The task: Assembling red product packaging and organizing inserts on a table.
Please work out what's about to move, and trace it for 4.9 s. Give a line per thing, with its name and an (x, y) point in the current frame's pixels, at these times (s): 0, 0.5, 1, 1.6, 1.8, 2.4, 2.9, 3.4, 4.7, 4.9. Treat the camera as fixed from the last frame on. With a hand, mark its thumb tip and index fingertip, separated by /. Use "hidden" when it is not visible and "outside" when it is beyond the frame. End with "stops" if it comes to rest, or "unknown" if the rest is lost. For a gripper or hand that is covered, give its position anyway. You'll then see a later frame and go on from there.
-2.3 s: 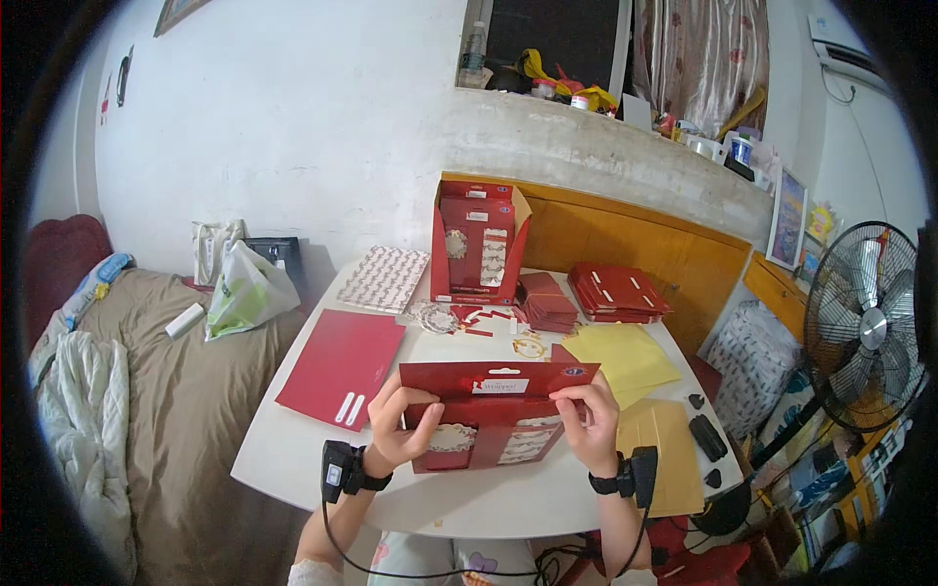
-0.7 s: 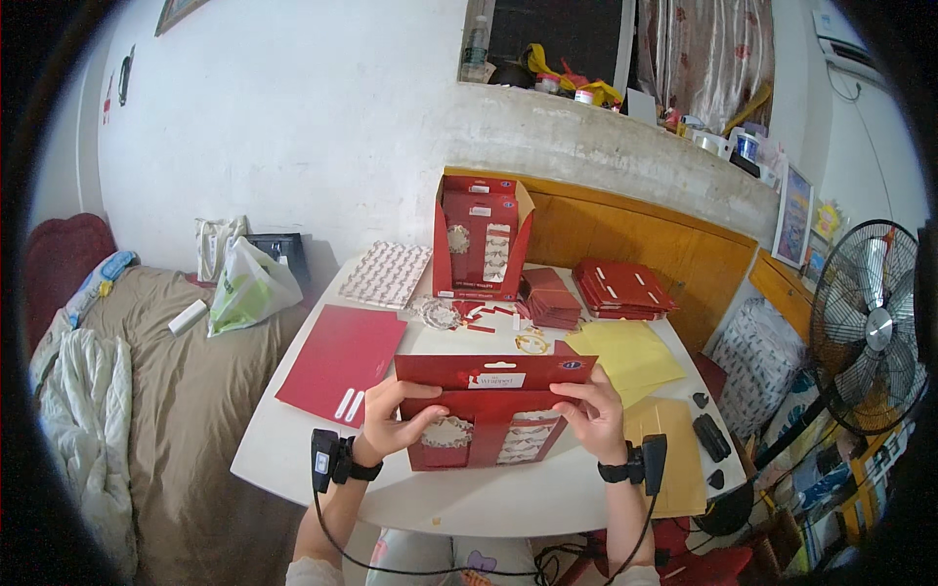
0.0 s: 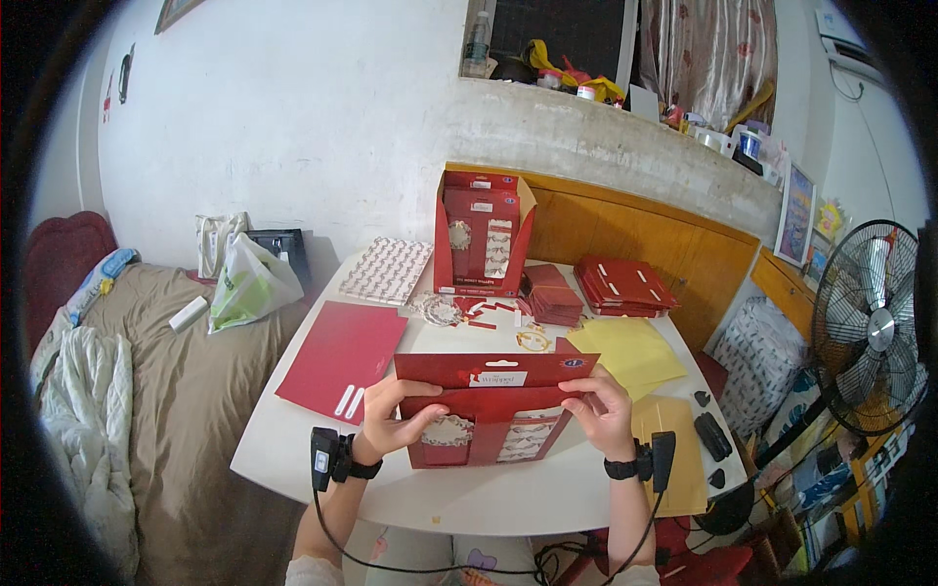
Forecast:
left hand: (447, 410)/(434, 390) (453, 418)/(446, 390) (461, 420)/(461, 390) (457, 412)/(455, 384) (460, 413)/(453, 384) unknown
right hand: (562, 402)/(564, 387) (535, 407)/(544, 381) (507, 419)/(508, 384) (530, 422)/(540, 405) (520, 429)/(518, 408) (518, 405)/(513, 416) (517, 401)/(513, 417) (548, 407)/(548, 393) (564, 388)/(565, 375) (560, 395)/(558, 385)

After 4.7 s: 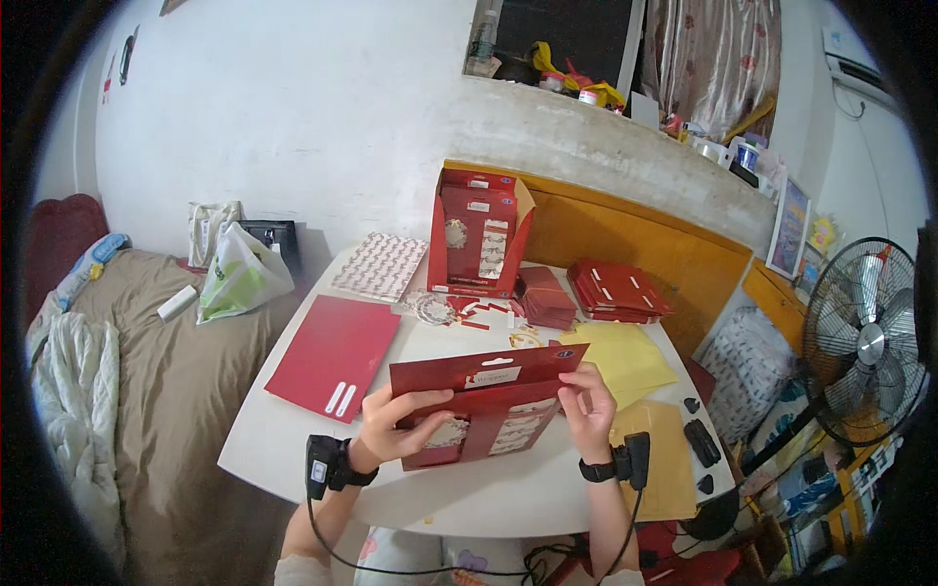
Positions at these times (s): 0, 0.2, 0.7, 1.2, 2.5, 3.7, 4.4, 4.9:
red windowed cardboard package: (482, 406) (481, 411) (484, 414) (482, 415) (474, 395) (478, 406) (486, 389) (488, 385)
left hand: (448, 414)/(448, 393) (442, 413)/(440, 392) (440, 423)/(440, 402) (438, 417)/(437, 400) (441, 403)/(437, 384) (440, 407)/(438, 388) (468, 398)/(479, 372) (503, 406)/(520, 381)
right hand: (559, 391)/(560, 379) (554, 398)/(553, 388) (556, 411)/(556, 397) (553, 406)/(554, 397) (525, 425)/(518, 413) (559, 394)/(577, 376) (537, 416)/(544, 398) (536, 412)/(542, 388)

